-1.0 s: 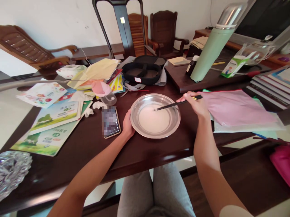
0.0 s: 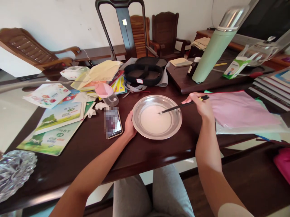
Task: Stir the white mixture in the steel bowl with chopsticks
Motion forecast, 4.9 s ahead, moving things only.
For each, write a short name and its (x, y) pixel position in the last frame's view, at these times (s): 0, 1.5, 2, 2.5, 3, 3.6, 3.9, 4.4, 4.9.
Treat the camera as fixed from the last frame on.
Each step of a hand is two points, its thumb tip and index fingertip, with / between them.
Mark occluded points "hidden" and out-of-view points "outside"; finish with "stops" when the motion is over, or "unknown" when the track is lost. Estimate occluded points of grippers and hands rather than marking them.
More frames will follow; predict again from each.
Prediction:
pair of black chopsticks: (184, 105) (186, 107) (182, 109) (176, 110) (173, 111) (172, 109) (181, 110) (182, 111) (184, 110)
right hand: (188, 94)/(187, 103) (191, 93)/(189, 104) (186, 96)/(185, 106) (182, 98)/(181, 107) (181, 100)/(179, 108) (180, 99)/(178, 107) (187, 94)/(185, 106) (189, 96)/(187, 107) (191, 95)/(188, 107)

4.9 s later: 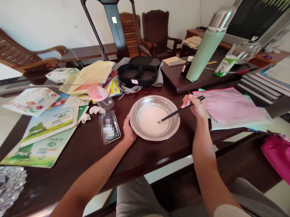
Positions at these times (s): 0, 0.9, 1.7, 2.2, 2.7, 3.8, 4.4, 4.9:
pair of black chopsticks: (181, 110) (182, 107) (175, 105) (180, 109) (177, 111) (173, 106) (183, 107) (180, 109)
right hand: (188, 95)/(185, 106) (189, 93)/(185, 104) (182, 95)/(180, 104) (186, 95)/(183, 106) (184, 96)/(181, 106) (180, 97)/(178, 105) (189, 92)/(185, 104) (187, 94)/(184, 105)

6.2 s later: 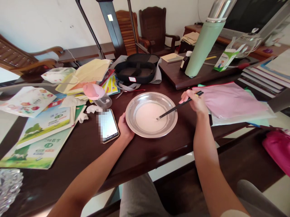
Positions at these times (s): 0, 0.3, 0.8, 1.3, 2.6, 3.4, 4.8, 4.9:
pair of black chopsticks: (180, 105) (173, 102) (178, 102) (179, 103) (177, 103) (172, 104) (172, 105) (177, 103)
right hand: (185, 91)/(183, 102) (180, 92)/(178, 101) (183, 90)/(181, 100) (184, 91)/(182, 101) (182, 92)/(180, 101) (178, 94)/(177, 102) (178, 95)/(177, 102) (182, 92)/(180, 101)

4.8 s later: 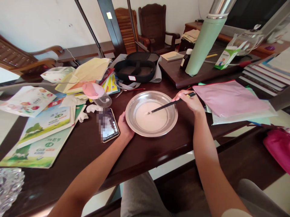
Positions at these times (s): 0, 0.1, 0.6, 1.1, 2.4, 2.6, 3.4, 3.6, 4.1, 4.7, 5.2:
pair of black chopsticks: (172, 104) (177, 102) (179, 103) (181, 102) (173, 100) (178, 105) (179, 102) (170, 105) (170, 104) (180, 102) (180, 104)
right hand: (178, 93)/(177, 101) (182, 90)/(181, 99) (184, 89)/(182, 100) (186, 87)/(184, 98) (179, 91)/(178, 99) (183, 90)/(181, 101) (184, 88)/(181, 99) (177, 94)/(176, 101) (176, 94)/(175, 102) (183, 89)/(181, 99) (185, 89)/(183, 100)

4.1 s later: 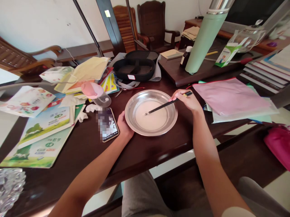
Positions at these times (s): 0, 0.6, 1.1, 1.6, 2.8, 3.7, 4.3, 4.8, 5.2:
pair of black chopsticks: (169, 103) (180, 101) (180, 102) (177, 105) (181, 101) (180, 103) (169, 105) (171, 102) (170, 102)
right hand: (175, 93)/(175, 101) (183, 87)/(181, 97) (185, 87)/(183, 99) (182, 89)/(180, 100) (185, 86)/(182, 98) (184, 88)/(182, 99) (175, 94)/(175, 101) stops

